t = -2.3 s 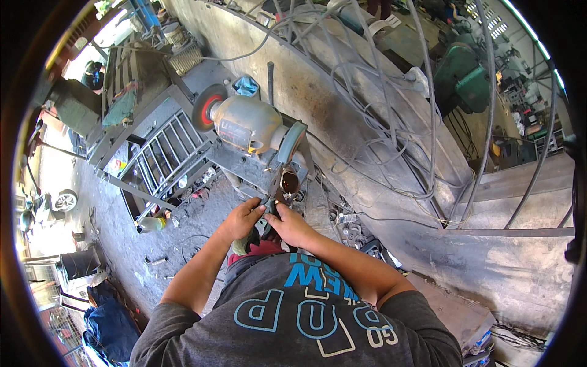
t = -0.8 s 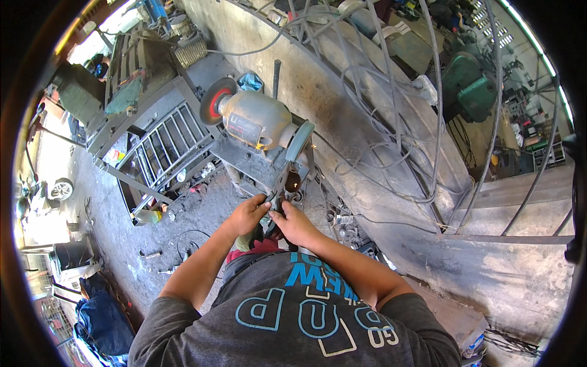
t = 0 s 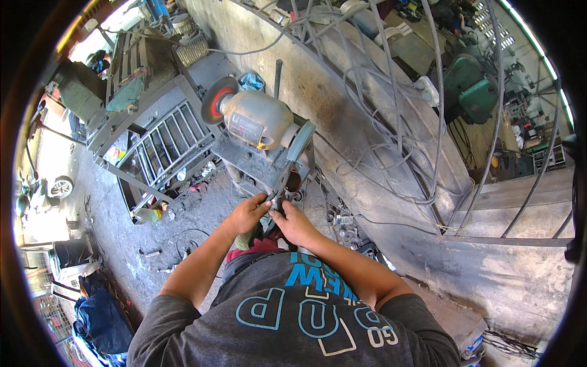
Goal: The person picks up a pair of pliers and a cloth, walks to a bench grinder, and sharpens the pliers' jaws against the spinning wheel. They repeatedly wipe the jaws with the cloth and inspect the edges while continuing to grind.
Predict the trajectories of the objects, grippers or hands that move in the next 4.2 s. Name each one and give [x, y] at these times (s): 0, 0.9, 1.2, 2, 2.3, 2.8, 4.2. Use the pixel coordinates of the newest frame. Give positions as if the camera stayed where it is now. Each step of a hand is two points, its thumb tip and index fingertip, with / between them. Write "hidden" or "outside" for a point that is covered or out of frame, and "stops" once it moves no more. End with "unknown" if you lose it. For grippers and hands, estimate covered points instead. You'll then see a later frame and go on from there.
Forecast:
left hand: [270, 204]/[270, 206] [269, 202]/[269, 206] [269, 205]/[268, 207] [263, 217]/[261, 205] [276, 239]/[263, 203] [275, 231]/[263, 204] [274, 230]/[260, 200]
right hand: [271, 211]/[277, 208] [270, 211]/[278, 210] [270, 213]/[277, 211] [268, 220]/[274, 218] [271, 216]/[277, 214] [270, 202]/[273, 202] [268, 196]/[270, 195]

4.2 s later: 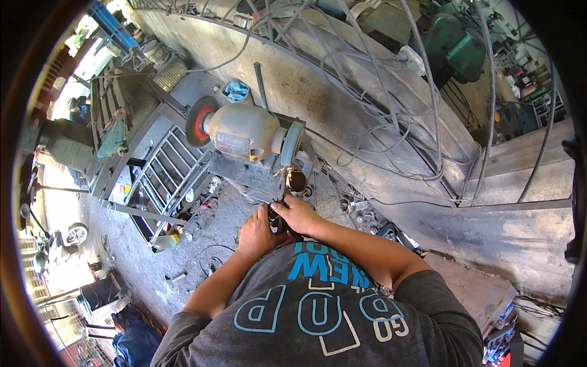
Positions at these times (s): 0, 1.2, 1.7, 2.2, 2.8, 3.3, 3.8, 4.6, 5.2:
metal pliers with dark teal handles: [279, 197] [278, 197] [280, 197] [280, 201] [300, 201] [307, 189] [310, 185] stops
left hand: [286, 236]/[266, 210] [286, 235]/[266, 209] [288, 233]/[268, 210] [291, 237]/[270, 213] [299, 225]/[291, 212] [305, 212]/[297, 200] [312, 206]/[303, 195] [313, 207]/[304, 195] [312, 210]/[303, 201]
right hand: [273, 205]/[275, 203] [272, 204]/[275, 204] [274, 204]/[276, 203] [276, 211]/[279, 207] [304, 214]/[309, 204] [319, 203]/[325, 197] [324, 201]/[331, 194] [326, 200]/[332, 193] [327, 197]/[332, 190]

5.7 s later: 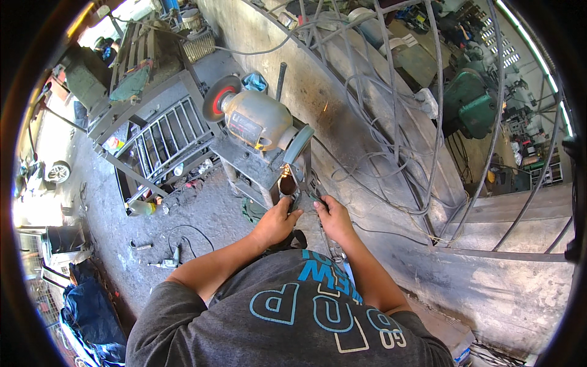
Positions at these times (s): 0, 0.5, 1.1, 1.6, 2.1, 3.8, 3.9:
left hand: [299, 212]/[290, 204] [310, 209]/[293, 209] [317, 203]/[301, 205] [322, 204]/[308, 199] [321, 208]/[308, 205] [316, 195]/[317, 200] [316, 195]/[317, 200]
right hand: [316, 203]/[320, 202] [316, 202]/[315, 205] [316, 200]/[311, 208] [314, 203]/[310, 212] [316, 202]/[308, 212] [318, 202]/[319, 197] [318, 202]/[318, 197]

